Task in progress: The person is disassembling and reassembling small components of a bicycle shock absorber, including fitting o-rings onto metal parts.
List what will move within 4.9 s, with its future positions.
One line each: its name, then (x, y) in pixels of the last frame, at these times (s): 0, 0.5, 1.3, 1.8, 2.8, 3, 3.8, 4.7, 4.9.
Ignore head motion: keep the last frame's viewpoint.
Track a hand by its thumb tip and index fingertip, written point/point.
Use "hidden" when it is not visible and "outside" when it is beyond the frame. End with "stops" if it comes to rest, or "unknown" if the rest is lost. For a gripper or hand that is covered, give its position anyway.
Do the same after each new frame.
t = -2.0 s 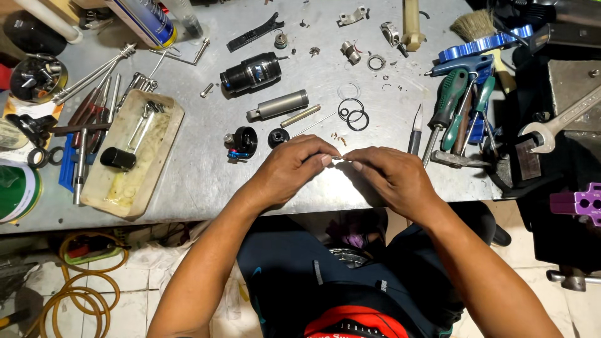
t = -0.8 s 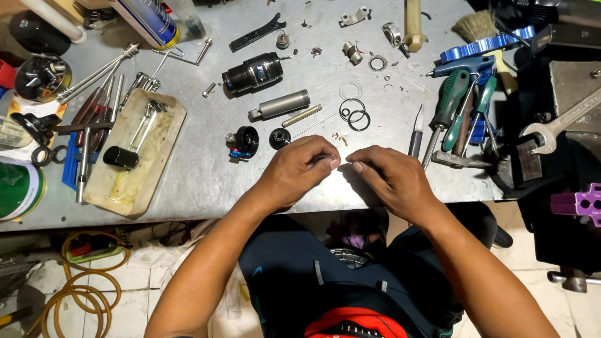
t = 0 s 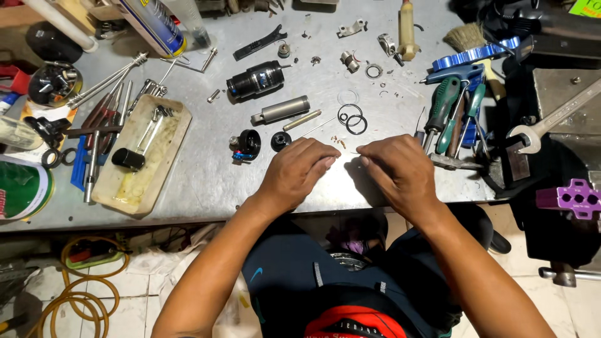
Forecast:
small metal valve pin: (335, 157) (351, 248) (358, 252) (359, 253) (357, 255) (359, 257) (357, 256) stops
left hand: (333, 160)/(340, 156) (347, 246)/(353, 240) (353, 248)/(360, 248) (354, 251)/(361, 249) (352, 253)/(349, 258) (354, 254)/(351, 258) (352, 253)/(359, 252) stops
right hand: (363, 157)/(361, 152) (375, 239)/(366, 229) (370, 258)/(363, 253) (367, 256)/(363, 253) (367, 260)/(371, 266) (371, 263)/(365, 265) (368, 263)/(361, 258) (364, 260)/(362, 260) (364, 260)/(361, 259)

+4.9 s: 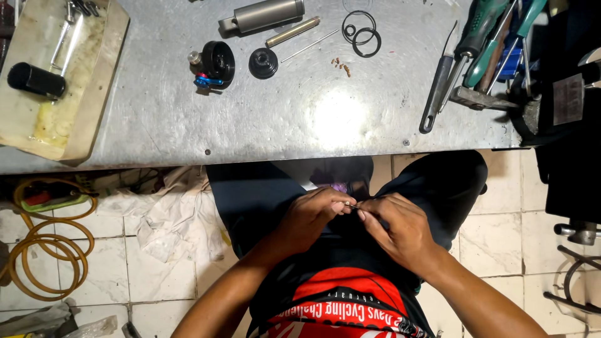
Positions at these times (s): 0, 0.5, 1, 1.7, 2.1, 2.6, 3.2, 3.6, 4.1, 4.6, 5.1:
small metal valve pin: (349, 205) (350, 204) (348, 205) (348, 204) (343, 200) (342, 181) (346, 97) stops
left hand: (341, 203)/(353, 202) (338, 203)/(350, 203) (338, 203)/(347, 204) (336, 202)/(347, 204) (345, 205)/(346, 195) (351, 182)/(346, 180) (342, 97)/(348, 93) stops
right hand: (361, 212)/(357, 211) (360, 209)/(358, 208) (357, 210)/(355, 210) (358, 208)/(354, 204) (358, 210)/(354, 209) (379, 193)/(372, 183) (374, 106)/(369, 91) (369, 111)/(365, 100) (369, 109)/(364, 96) (367, 109)/(363, 97) (361, 110)/(360, 102)

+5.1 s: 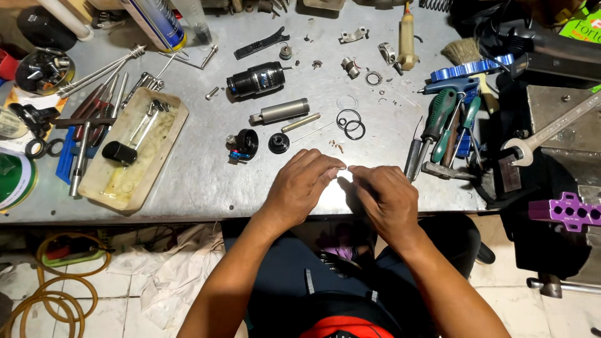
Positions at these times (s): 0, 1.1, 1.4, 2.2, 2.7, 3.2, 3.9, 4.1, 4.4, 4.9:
small metal valve pin: (343, 169) (333, 170) (329, 165) (342, 171) (343, 172) (343, 171) (344, 175) (345, 179) (347, 178) (353, 188)
left hand: (335, 169)/(343, 166) (337, 171)/(338, 171) (335, 170)/(331, 167) (338, 170)/(344, 167) (339, 172)/(344, 168) (338, 173)/(343, 169) (339, 176)/(342, 175) (340, 179)/(342, 178) (342, 179)/(344, 175) (348, 185)/(345, 185)
right hand: (353, 179)/(351, 173) (355, 181)/(350, 178) (358, 179)/(355, 174) (358, 179)/(355, 173) (357, 178)/(355, 173) (354, 178)/(350, 172) (361, 182)/(359, 182) (360, 184)/(357, 183) (363, 188)/(361, 186) (367, 193)/(359, 192)

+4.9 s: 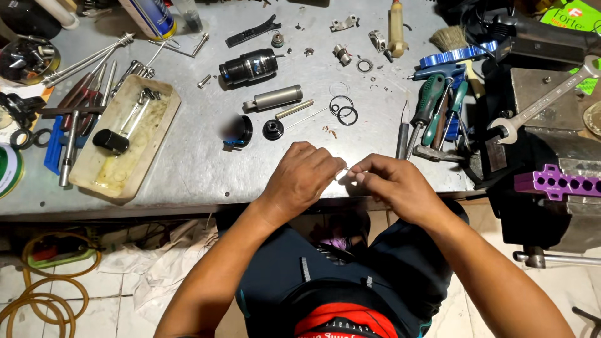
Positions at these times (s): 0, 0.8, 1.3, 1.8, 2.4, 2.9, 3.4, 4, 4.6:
small metal valve pin: (346, 170) (346, 170) (343, 168) (343, 168) (345, 170) (345, 169) (344, 201) (342, 233) (340, 235)
left hand: (341, 167)/(338, 168) (341, 171)/(343, 165) (337, 169)/(343, 163) (337, 169)/(342, 163) (337, 170)/(342, 164) (338, 168)/(343, 164) (338, 205)/(345, 199) (335, 230)/(342, 226) (334, 233)/(341, 228)
right hand: (359, 175)/(352, 174) (361, 181)/(353, 179) (360, 179)/(354, 172) (358, 177)/(352, 171) (358, 177)/(350, 173) (359, 177)/(353, 172) (369, 199)/(362, 195) (356, 240)/(352, 232) (352, 243)/(348, 233)

